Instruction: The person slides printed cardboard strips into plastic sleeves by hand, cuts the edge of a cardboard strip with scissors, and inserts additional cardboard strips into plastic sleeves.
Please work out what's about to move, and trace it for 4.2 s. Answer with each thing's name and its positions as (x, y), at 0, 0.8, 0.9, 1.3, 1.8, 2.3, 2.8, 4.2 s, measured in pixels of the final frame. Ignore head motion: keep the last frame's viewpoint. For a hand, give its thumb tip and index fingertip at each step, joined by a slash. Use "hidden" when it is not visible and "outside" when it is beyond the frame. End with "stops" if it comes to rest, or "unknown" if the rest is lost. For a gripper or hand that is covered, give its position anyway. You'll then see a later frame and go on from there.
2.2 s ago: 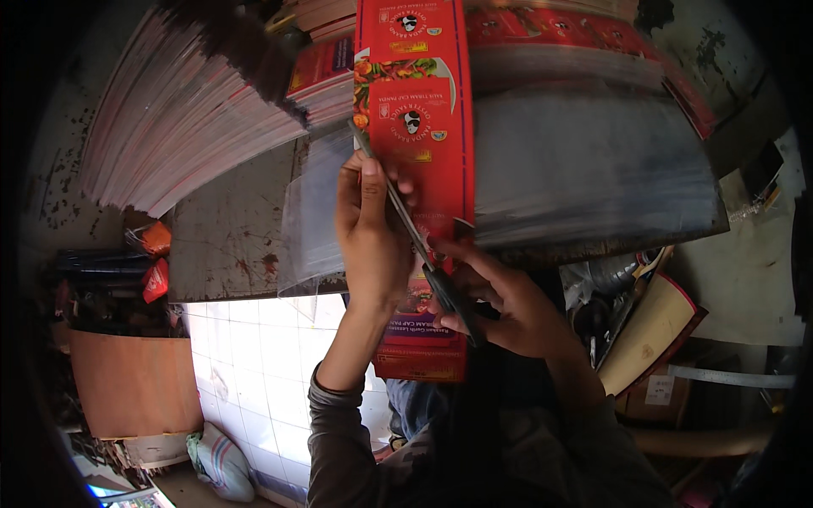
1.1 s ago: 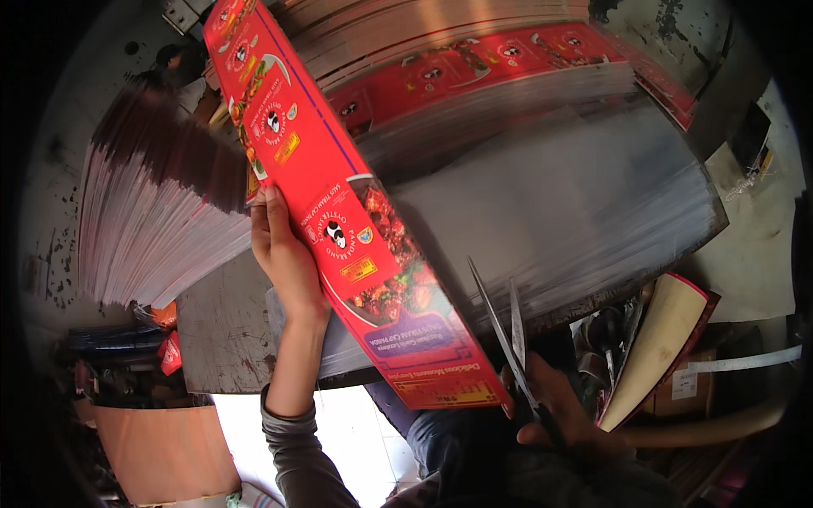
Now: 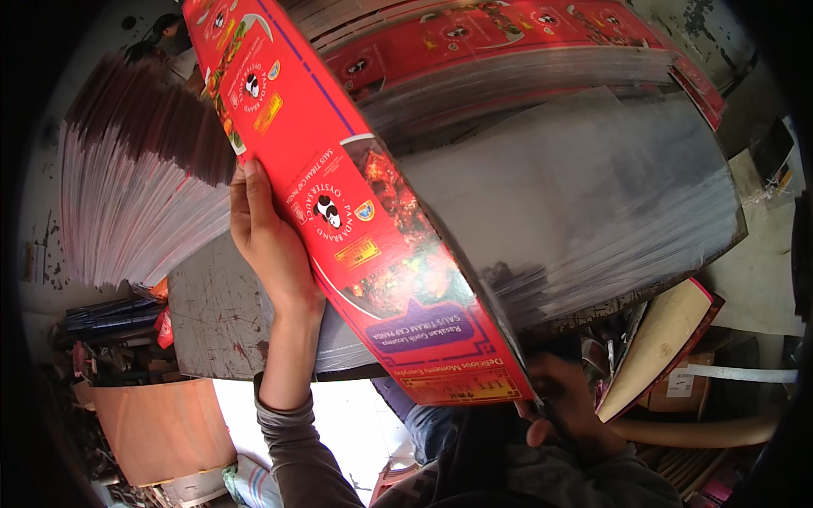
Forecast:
red printed cardboard strip with plain back: (311, 159) (311, 161) (310, 161) (317, 157) (321, 153) (331, 156) (334, 156) (381, 146)
black-handled scissors: (523, 368) (526, 372) (526, 372) (518, 363) (512, 362) (508, 361) (508, 368) (519, 340)
left hand: (246, 165)/(267, 150) (246, 166)/(267, 153) (245, 166)/(268, 153) (252, 170)/(269, 156) (256, 173)/(273, 163) (266, 181)/(279, 164) (269, 182)/(282, 164) (326, 196)/(327, 169)
right hand: (509, 445)/(514, 376) (505, 435)/(515, 376) (506, 433)/(514, 374) (506, 438)/(496, 367) (492, 430)/(495, 364) (475, 423)/(490, 360) (488, 431)/(485, 357) (474, 386)/(490, 337)

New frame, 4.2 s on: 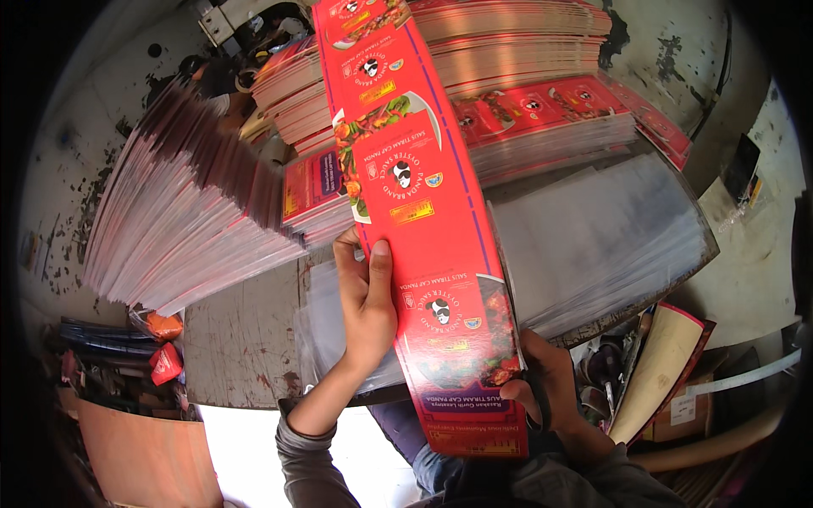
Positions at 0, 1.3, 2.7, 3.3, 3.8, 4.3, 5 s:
red printed cardboard strip with plain back: (417, 210) (322, 63) (439, 366) (418, 336) (399, 319) (404, 327) (413, 343)
black-handled scissors: (521, 356) (609, 337) (581, 377) (545, 391) (552, 422) (555, 440) (557, 438)
left hand: (375, 243)/(373, 224) (250, 89)/(243, 43) (355, 314)/(357, 338) (451, 471)/(423, 398) (447, 455)/(357, 373) (451, 441)/(355, 356) (461, 443)/(325, 366)
right hand: (488, 393)/(497, 358) (592, 356)/(575, 343) (531, 421)/(545, 381) (506, 441)/(514, 396) (541, 475)/(534, 424) (550, 490)/(537, 437) (543, 487)/(548, 431)

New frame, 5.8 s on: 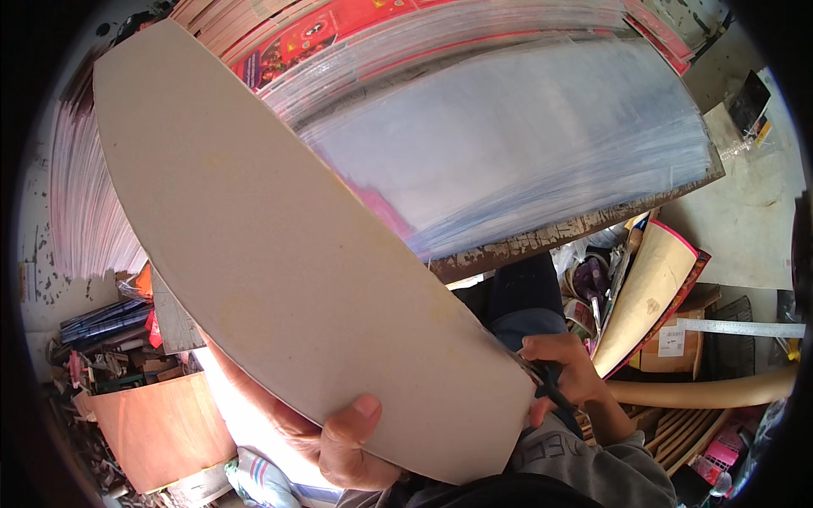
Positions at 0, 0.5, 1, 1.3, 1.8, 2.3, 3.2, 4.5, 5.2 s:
red printed cardboard strip with plain back: (290, 254) (264, 266) (272, 260) (266, 256) (244, 276) (257, 265) (252, 270) (270, 260) (261, 264)
black-handled scissors: (527, 366) (529, 353) (522, 360) (516, 344) (509, 362) (515, 355) (525, 362) (524, 352) (511, 348)
left hand: (353, 404)/(207, 301) (335, 400)/(199, 301) (352, 404)/(222, 319) (352, 412)/(229, 334) (347, 431)/(235, 364) (351, 423)/(254, 370) (366, 425)/(281, 386) (420, 448)/(381, 463) (371, 435)/(344, 420)
right hand: (525, 429)/(520, 359) (547, 422)/(513, 364) (512, 423)/(507, 352) (527, 412)/(500, 352) (516, 428)/(494, 349) (516, 427)/(506, 347) (533, 426)/(517, 352) (521, 423)/(514, 352) (501, 410)/(501, 346)

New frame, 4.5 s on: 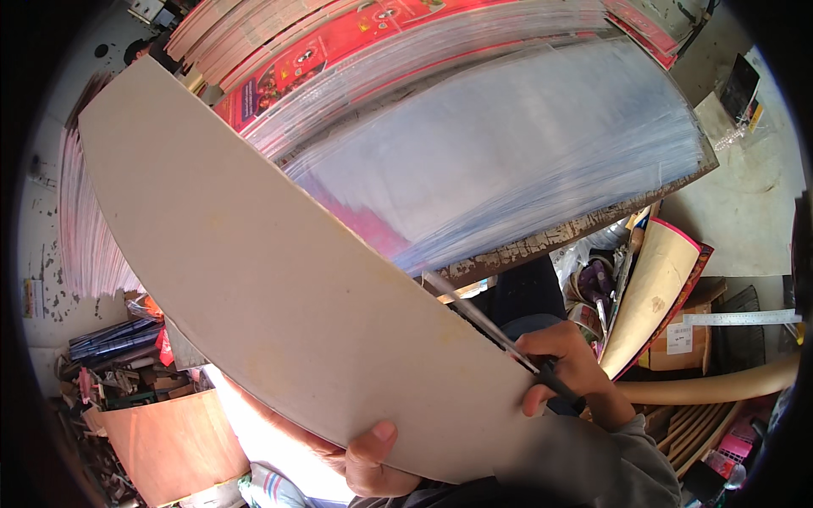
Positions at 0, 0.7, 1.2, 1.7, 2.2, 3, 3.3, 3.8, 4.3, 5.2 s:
red printed cardboard strip with plain back: (273, 279) (266, 283) (264, 270) (264, 274) (241, 284) (292, 257) (287, 266) (310, 252) (302, 232) (255, 284)
black-handled scissors: (521, 358) (508, 355) (506, 344) (508, 327) (502, 339) (521, 312) (507, 333) (507, 317) (550, 284) (503, 339)
left hand: (418, 451)/(379, 465) (372, 441)/(347, 427) (371, 431)/(357, 422) (379, 430)/(373, 426) (459, 466)/(455, 471) (436, 429)/(366, 381) (450, 437)/(338, 385) (465, 429)/(367, 374) (401, 393)/(394, 320) (346, 376)/(350, 332)
right hand: (520, 427)/(512, 359) (500, 416)/(498, 353) (496, 411)/(491, 333) (501, 409)/(493, 330) (492, 407)/(496, 341) (500, 399)/(501, 329) (501, 395)/(490, 322) (486, 373)/(493, 312) (505, 339)/(507, 279) (504, 375)/(529, 315)

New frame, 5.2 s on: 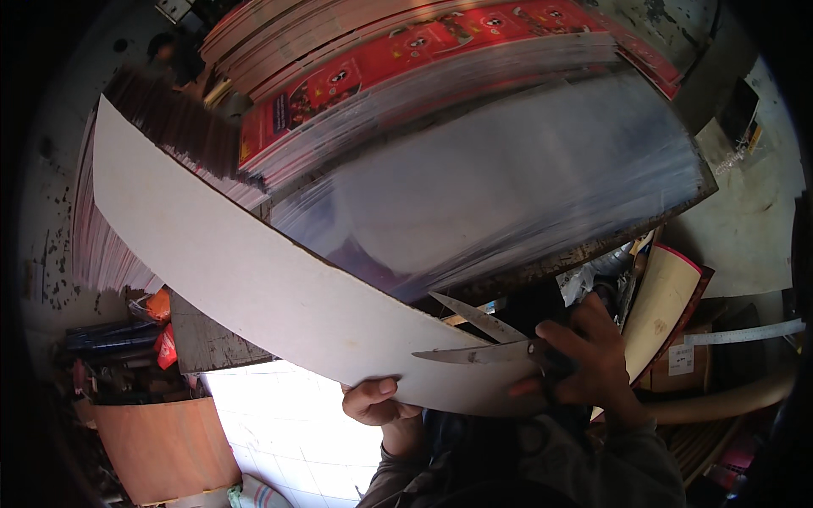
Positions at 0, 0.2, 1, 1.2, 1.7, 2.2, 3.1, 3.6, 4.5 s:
red printed cardboard strip with plain back: (280, 292) (281, 300) (269, 286) (268, 294) (260, 301) (263, 292) (269, 273) (275, 258) (284, 239)
black-handled scissors: (518, 352) (519, 354) (518, 355) (510, 345) (509, 341) (504, 339) (495, 328) (489, 334) (502, 318)
left hand: (364, 387)/(371, 344) (364, 390)/(369, 343) (381, 380)/(376, 356) (366, 391)/(360, 343) (364, 390)/(360, 345) (366, 378)/(355, 339) (386, 375)/(377, 360) (395, 381)/(389, 368) (419, 385)/(413, 363)
right hand: (518, 386)/(543, 328) (521, 392)/(543, 333) (514, 402)/(526, 337) (510, 388)/(528, 328) (510, 383)/(521, 332) (509, 384)/(521, 323) (493, 371)/(509, 322) (480, 383)/(500, 315) (489, 385)/(513, 313)

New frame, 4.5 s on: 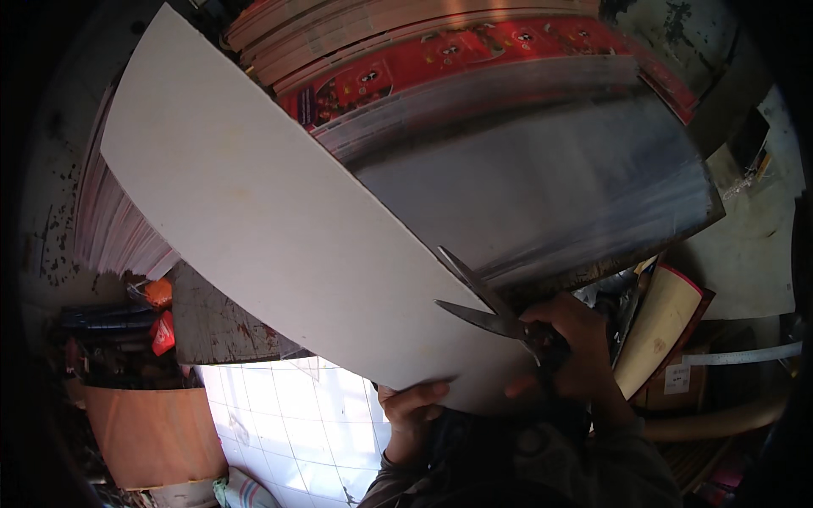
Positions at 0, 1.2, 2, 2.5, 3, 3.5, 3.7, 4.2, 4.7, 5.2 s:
red printed cardboard strip with plain back: (302, 235) (318, 215) (309, 250) (313, 231) (318, 217) (322, 214) (314, 227) (266, 391) (257, 455) (233, 312)
black-handled scissors: (518, 329) (495, 276) (464, 277) (542, 268) (518, 268) (504, 272) (531, 254) (449, 306) (262, 275) (255, 282)
left hand: (431, 391)/(427, 369) (451, 377)/(438, 342) (430, 376)/(418, 328) (450, 379)/(438, 346) (461, 386)/(454, 350) (459, 383)/(445, 348) (453, 384)/(438, 349) (331, 397)/(365, 400) (319, 452)/(342, 452) (386, 384)/(368, 364)
right hand: (501, 394)/(530, 324) (497, 347)/(527, 277) (486, 342)/(505, 281) (501, 356)/(535, 269) (484, 344)/(517, 282) (488, 358)/(517, 284) (497, 335)/(534, 269) (504, 349)/(473, 291) (255, 308)/(250, 299) (54, 222)/(111, 231)

